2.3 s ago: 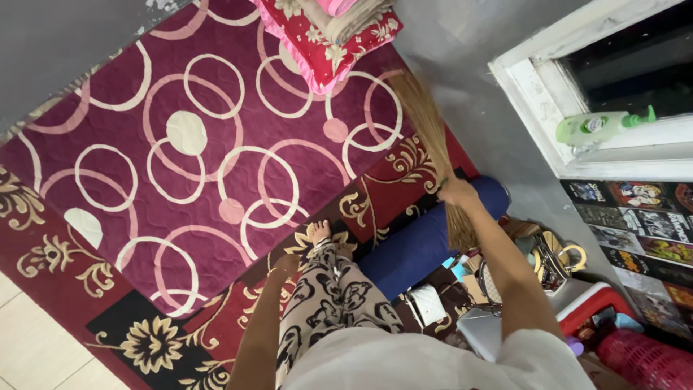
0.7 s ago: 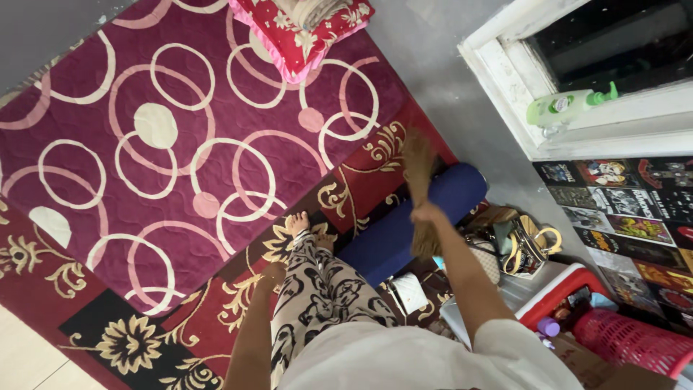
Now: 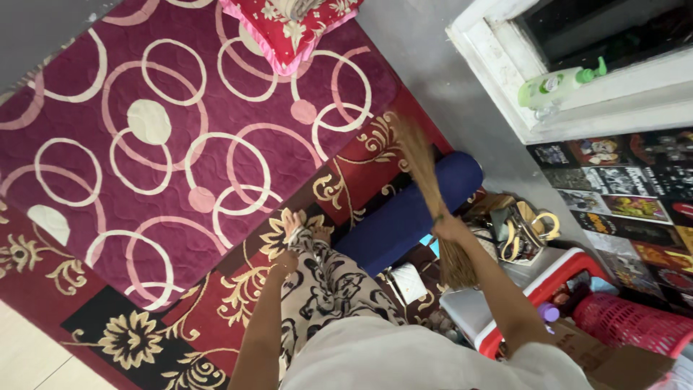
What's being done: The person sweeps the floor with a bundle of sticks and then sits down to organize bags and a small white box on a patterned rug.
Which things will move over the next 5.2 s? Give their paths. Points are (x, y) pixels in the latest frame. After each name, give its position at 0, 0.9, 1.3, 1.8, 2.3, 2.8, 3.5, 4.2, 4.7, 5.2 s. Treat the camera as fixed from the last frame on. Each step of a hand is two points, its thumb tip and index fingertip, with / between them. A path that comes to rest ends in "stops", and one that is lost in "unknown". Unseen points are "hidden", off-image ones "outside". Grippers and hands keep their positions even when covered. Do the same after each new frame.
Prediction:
stick broom: (433, 200) (389, 253) (381, 230) (387, 212) (389, 200) (386, 197) (391, 199) (421, 191) (393, 176) (378, 151)
navy blue bolster pillow: (407, 217) (407, 217) (407, 217) (407, 217) (407, 217) (407, 217) (415, 200) (356, 204) (265, 170) (232, 123)
left hand: (300, 252)/(304, 248) (294, 273)/(295, 273) (298, 277)/(301, 275) (314, 257)/(314, 256) (336, 241)/(333, 238) (347, 227)/(337, 201) (350, 219)/(350, 215) (334, 187)/(329, 187) (265, 159)/(259, 161) (237, 104)/(230, 106)
right hand: (429, 233)/(440, 204) (400, 293)/(403, 254) (385, 282)/(396, 247) (383, 271)/(398, 241) (380, 256)/(396, 233) (374, 248)/(388, 225) (383, 254)/(397, 231) (398, 266)/(426, 237) (378, 251)/(403, 219) (365, 227)/(389, 196)

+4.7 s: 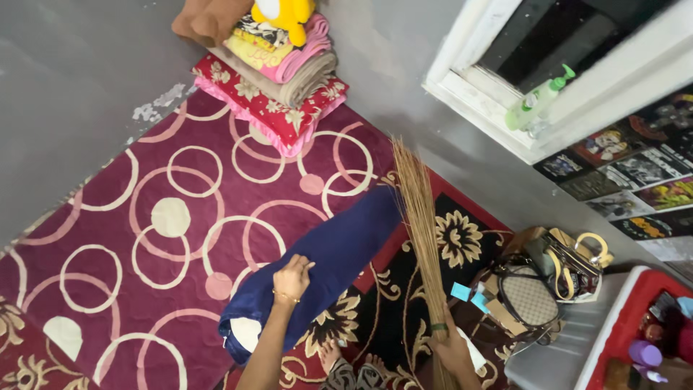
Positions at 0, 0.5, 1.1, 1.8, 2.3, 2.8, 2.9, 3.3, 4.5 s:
stick broom: (428, 260) (408, 239) (400, 188) (383, 185) (372, 180) (379, 185) (382, 187) (386, 223) (401, 285)
navy blue bolster pillow: (314, 269) (285, 235) (280, 152) (275, 164) (276, 169) (283, 185) stops
left hand: (311, 261)/(306, 264) (286, 219)/(281, 222) (271, 145)/(266, 148) (241, 178)/(236, 181) (246, 216)/(236, 206) (285, 264)/(284, 254) (287, 268)/(287, 259) (281, 275)/(282, 268) (274, 310)/(272, 311)
right hand: (429, 339)/(448, 301) (411, 315)/(428, 280) (406, 255)/(420, 222) (392, 245)/(404, 218) (384, 250)/(392, 222) (387, 250)/(401, 218) (388, 253)/(404, 221) (392, 271)/(404, 242) (400, 326)/(406, 296)

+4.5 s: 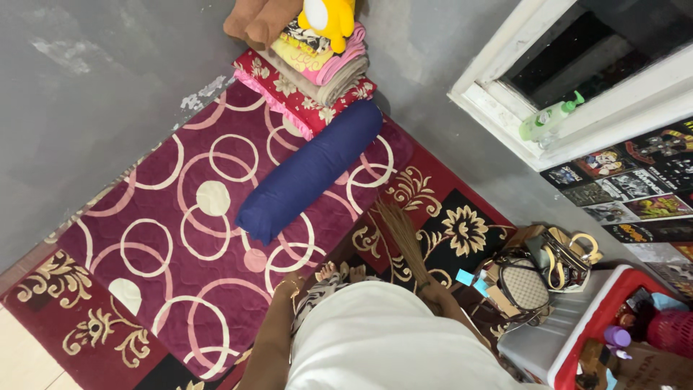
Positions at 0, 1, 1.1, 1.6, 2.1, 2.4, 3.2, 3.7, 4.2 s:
stick broom: (414, 258) (425, 249) (426, 248) (443, 228) (472, 207) (477, 196) (484, 193) (481, 207) (480, 188)
left hand: (310, 273)/(307, 274) (306, 270)/(305, 268) (306, 269)/(304, 268) (327, 262)/(324, 265) (366, 250)/(364, 250) (369, 257)/(365, 254) (389, 247)/(386, 247) (385, 246)/(381, 248) (392, 241)/(389, 245)
right hand: (413, 290)/(417, 267) (419, 291)/(432, 259) (421, 286)/(435, 257) (438, 261)/(450, 234) (473, 236)/(479, 210) (473, 219)/(483, 196) (481, 213)/(486, 193) (490, 232)/(486, 213) (476, 207)/(483, 185)

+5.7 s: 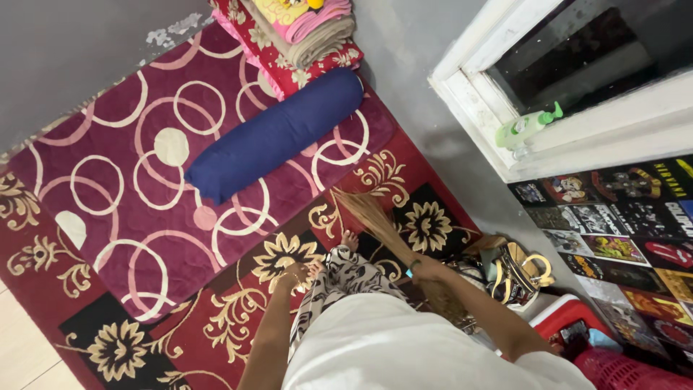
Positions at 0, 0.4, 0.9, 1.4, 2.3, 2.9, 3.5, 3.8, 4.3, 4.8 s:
stick broom: (397, 245) (423, 221) (368, 257) (410, 227) (387, 218) (425, 205) (422, 224) (412, 180) (426, 184) (417, 179)
left hand: (313, 268)/(315, 266) (301, 277)/(303, 279) (302, 289)/(306, 286) (300, 285)/(303, 284) (321, 257)/(322, 260) (342, 245)/(339, 249) (351, 227)/(349, 230) (355, 217)/(356, 213) (362, 178)/(365, 177) (369, 165)/(380, 167)
right hand: (410, 282)/(407, 253) (417, 250)/(425, 225) (384, 288)/(374, 259) (407, 253)/(411, 228) (400, 245)/(403, 221) (426, 216)/(420, 221) (424, 243)/(421, 237) (412, 198)/(413, 189) (417, 193)/(411, 196) (412, 185)/(401, 189)

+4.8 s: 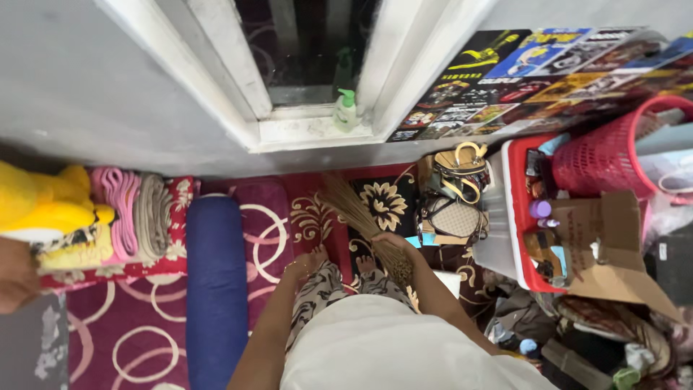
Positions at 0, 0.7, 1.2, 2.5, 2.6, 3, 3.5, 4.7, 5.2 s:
stick broom: (366, 225) (374, 253) (386, 249) (433, 236) (430, 244) (404, 287) (378, 280) (394, 380) (412, 353)
left hand: (325, 257)/(333, 245) (308, 254)/(304, 260) (305, 264)/(305, 264) (332, 245)/(341, 230) (326, 243)/(333, 234) (307, 240)/(303, 241) (299, 250)/(299, 253) (300, 254)/(303, 251) (306, 243)/(306, 245)
right hand: (368, 236)/(365, 246) (375, 264)/(367, 275) (379, 255)/(370, 260) (392, 242)/(380, 248) (387, 259)/(374, 264) (357, 306)/(346, 308) (329, 298)/(324, 295) (320, 387)/outside (321, 362)/(349, 370)

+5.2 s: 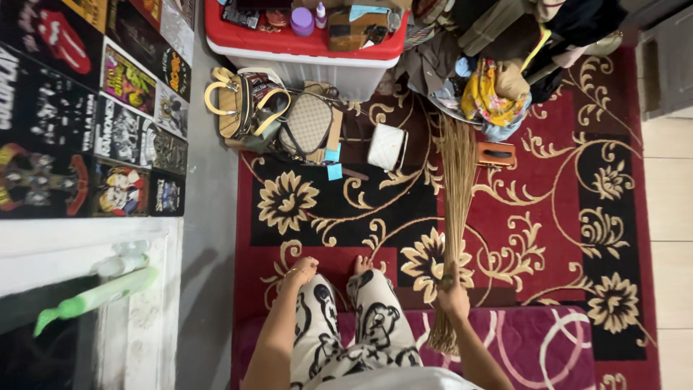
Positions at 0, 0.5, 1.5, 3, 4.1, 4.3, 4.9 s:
stick broom: (454, 233) (414, 191) (401, 91) stops
small white quilted purse: (387, 147) (387, 147) (387, 147) (387, 147) (387, 147) (387, 147) (338, 75)
light blue paper tag: (335, 171) (335, 171) (335, 171) (335, 72) (344, 56) stops
left hand: (317, 263)/(320, 260) (308, 218)/(311, 218) (311, 113)/(308, 103) (310, 56)/(296, 45) (315, 62)/(303, 49) (314, 72)/(302, 60) (328, 114)/(330, 103)
right hand: (439, 285)/(457, 255) (403, 266)/(419, 241) (373, 141)/(388, 124) (340, 88)/(344, 84) (404, 63)/(420, 56) (420, 73)/(434, 68) (387, 98)/(383, 87)

